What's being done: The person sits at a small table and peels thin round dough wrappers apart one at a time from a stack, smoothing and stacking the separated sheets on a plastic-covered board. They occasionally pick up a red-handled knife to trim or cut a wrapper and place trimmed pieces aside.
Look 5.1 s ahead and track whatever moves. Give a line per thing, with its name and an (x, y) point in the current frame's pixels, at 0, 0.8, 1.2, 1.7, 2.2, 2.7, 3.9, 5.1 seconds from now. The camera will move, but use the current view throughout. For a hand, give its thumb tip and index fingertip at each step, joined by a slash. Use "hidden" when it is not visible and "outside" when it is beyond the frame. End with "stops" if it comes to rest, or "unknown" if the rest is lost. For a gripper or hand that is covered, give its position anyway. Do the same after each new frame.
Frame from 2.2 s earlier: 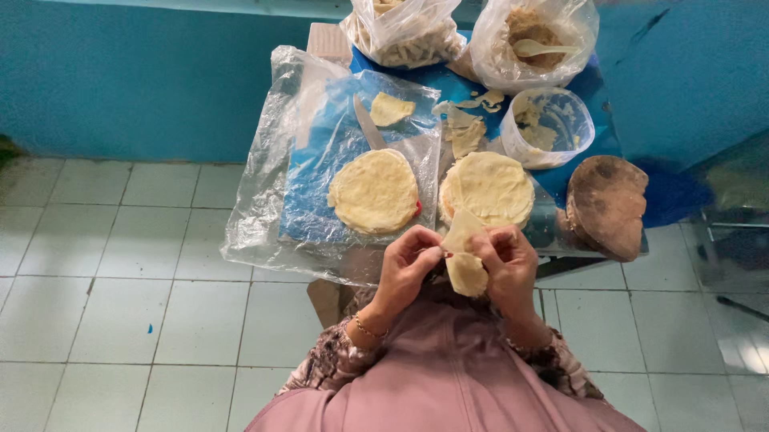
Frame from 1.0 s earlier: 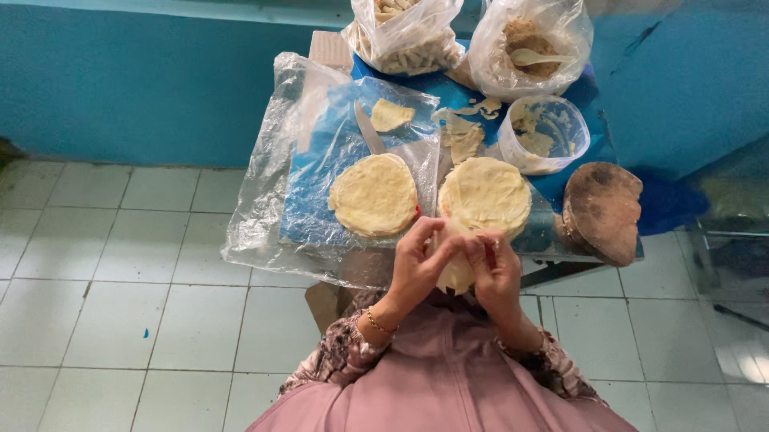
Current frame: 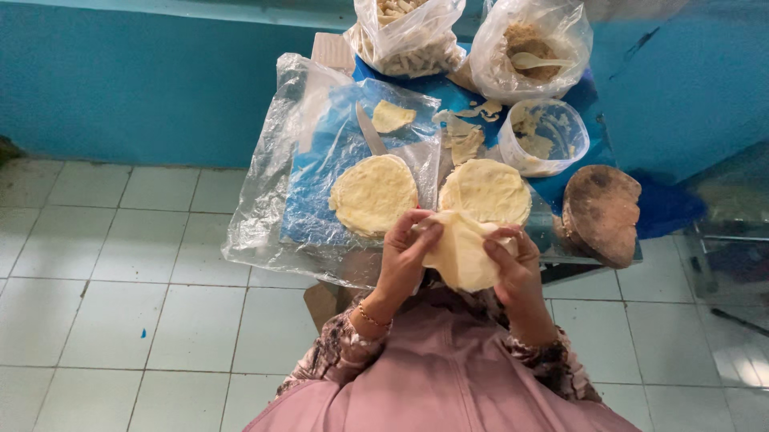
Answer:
thin round dough wrapper: (452, 250) (431, 252) (395, 200) (381, 187) stops
thin round dough wrapper: (467, 254) (470, 265) (495, 229) (461, 252) (450, 253) (449, 258) (480, 264) (486, 191)
left hand: (439, 226)/(438, 217) (426, 222)/(425, 221) (379, 158)/(375, 161) (464, 246)/(464, 208) (436, 233)/(463, 220) (438, 242)/(453, 239) (459, 248)/(466, 250) (458, 208)/(461, 208)
right hand: (488, 241)/(494, 230) (485, 231)/(492, 227) (530, 214)/(534, 213) (477, 228)/(466, 205) (473, 243)/(482, 229) (468, 246)/(480, 233) (497, 253)/(491, 253) (504, 228)/(498, 216)

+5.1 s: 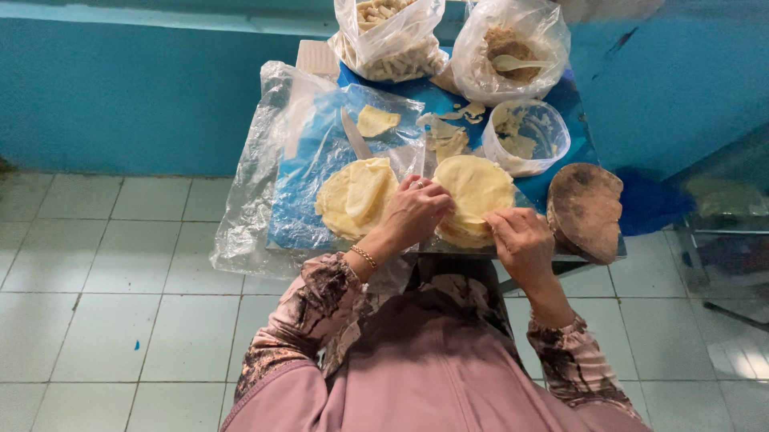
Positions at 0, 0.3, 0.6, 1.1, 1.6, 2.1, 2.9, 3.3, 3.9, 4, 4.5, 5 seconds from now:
thin round dough wrapper: (368, 191) (368, 191) (368, 191) (400, 196) (460, 251) (484, 249) (473, 189) (472, 191) (480, 192) stops
left hand: (446, 210)/(450, 210) (447, 216)/(451, 215) (426, 206)/(428, 197) (380, 183)/(384, 187) (436, 229)/(434, 225) (460, 239)/(461, 235) (456, 162)/(454, 147) (446, 177)/(447, 165) (457, 208)/(463, 181) (456, 210)/(462, 181) (455, 209)/(461, 182) (460, 212)/(461, 194)
right hand: (493, 228)/(486, 216) (498, 236)/(487, 220) (503, 247)/(489, 226) (457, 238)/(462, 213) (476, 227)/(469, 230) (491, 216)/(488, 216) (493, 162)/(498, 157) (495, 172)/(503, 160) (481, 225)/(478, 199) (481, 237)/(484, 207) (484, 223)/(485, 214) (501, 235)/(488, 222)

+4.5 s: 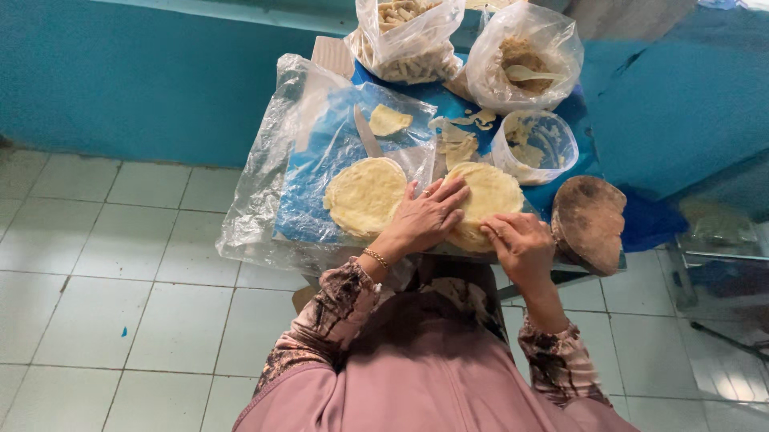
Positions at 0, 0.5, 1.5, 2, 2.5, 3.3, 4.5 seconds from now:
left hand: (459, 214)/(466, 188) (463, 217)/(465, 199) (477, 204)/(471, 208) (472, 209)/(473, 205) (475, 218)/(476, 214) (446, 253)/(465, 233) (386, 214)/(381, 211)
right hand: (487, 230)/(488, 220) (503, 242)/(491, 229) (490, 233)/(491, 217) (497, 204)/(496, 200) (501, 235)/(492, 220) (485, 268)/(490, 231) (396, 207)/(400, 198)

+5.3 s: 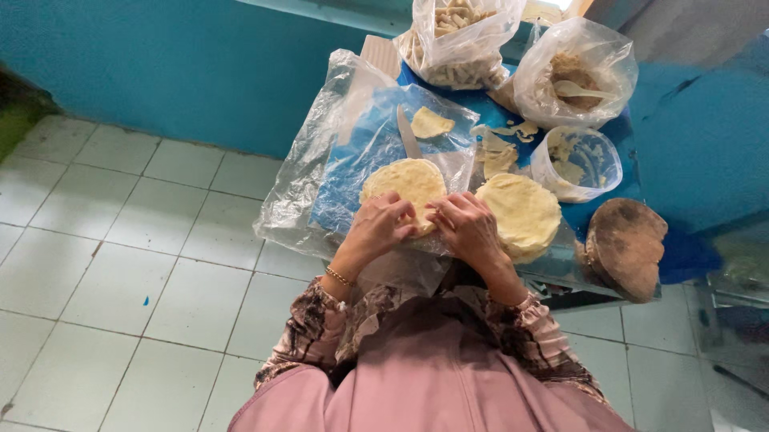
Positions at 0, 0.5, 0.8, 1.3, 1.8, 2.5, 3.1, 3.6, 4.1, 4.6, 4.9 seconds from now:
thin round dough wrapper: (405, 192) (404, 189) (407, 188) (395, 169) (378, 92) (480, 246) (515, 208) stops
left hand: (412, 228)/(407, 217) (411, 212)/(406, 210) (408, 207)/(405, 204) (379, 143)/(378, 146) (376, 72)/(378, 79) (437, 216)/(450, 216) (418, 235)/(418, 230) (418, 232)/(415, 226) (412, 217)/(408, 214) (405, 206)/(404, 203) (401, 197)/(399, 189)
right hand: (430, 218)/(429, 206) (423, 209)/(428, 206) (416, 219)/(419, 208) (427, 235)/(419, 222) (423, 228)/(423, 207) (520, 240)/(514, 230) (521, 238)/(509, 211) (483, 248)/(502, 216) (422, 227)/(421, 213) (425, 204)/(427, 199) (408, 199)/(415, 196)

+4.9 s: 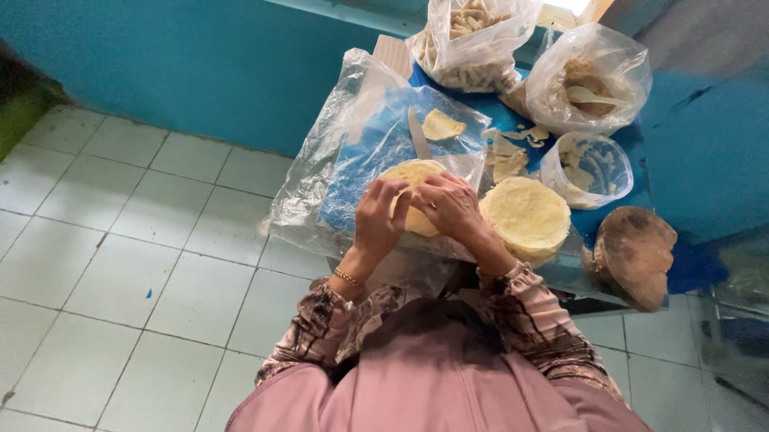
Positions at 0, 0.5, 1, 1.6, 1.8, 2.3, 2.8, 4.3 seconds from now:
round dough wrapper with a hole: (411, 182) (436, 164) (482, 191) (528, 197) (542, 175) (515, 209) (597, 249) (635, 240)
left hand: (409, 198)/(407, 190) (409, 221)/(412, 208) (450, 199)/(441, 155) (525, 162)/(526, 156) (514, 180)/(520, 175) (490, 213)/(499, 207) (541, 208)/(542, 201) (384, 197)/(383, 184)
right hand: (415, 201)/(422, 197) (462, 136)/(466, 143) (484, 166)/(487, 174) (571, 172)/(574, 165) (563, 204)/(566, 193) (541, 236)/(540, 226) (628, 205)/(621, 210) (655, 233)/(664, 227)

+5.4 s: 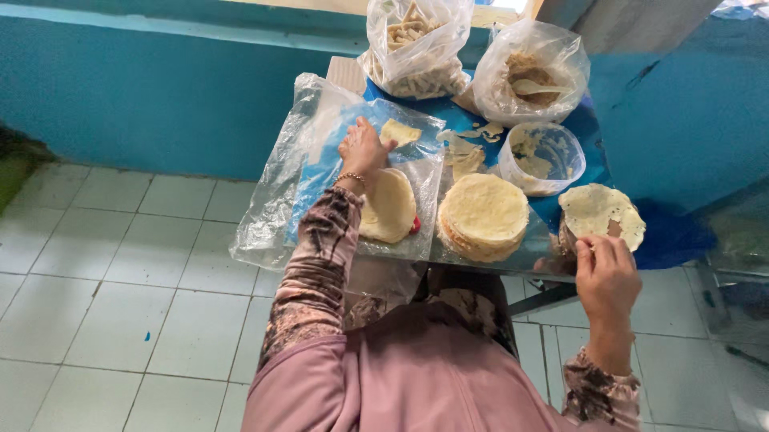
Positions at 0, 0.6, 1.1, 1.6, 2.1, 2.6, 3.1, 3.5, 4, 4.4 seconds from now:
red-handled knife: (410, 216) (390, 169) (390, 150) (625, 264) (609, 268) (605, 215) (601, 286) (679, 273) (618, 189) (649, 197)
round dough wrapper with a hole: (601, 215) (601, 215) (601, 215) (601, 215) (601, 215) (601, 215) (601, 215) (601, 215) (607, 235) (618, 226)
left hand: (395, 143)/(363, 122) (372, 125)/(354, 123) (373, 123)/(363, 101) (578, 223)/(591, 209) (572, 242)/(586, 235) (584, 217)/(595, 200) (583, 219)/(595, 192) (582, 208)/(585, 196) (574, 213)/(575, 205) (554, 226)/(561, 206)
right hand: (580, 242)/(584, 242) (492, 241)/(495, 224) (467, 240)/(467, 220) (612, 278)/(655, 243) (601, 290)/(621, 257) (610, 236)/(611, 216) (596, 319)/(612, 281) (651, 277)/(687, 271) (602, 201)/(611, 198) (630, 198)/(641, 198)

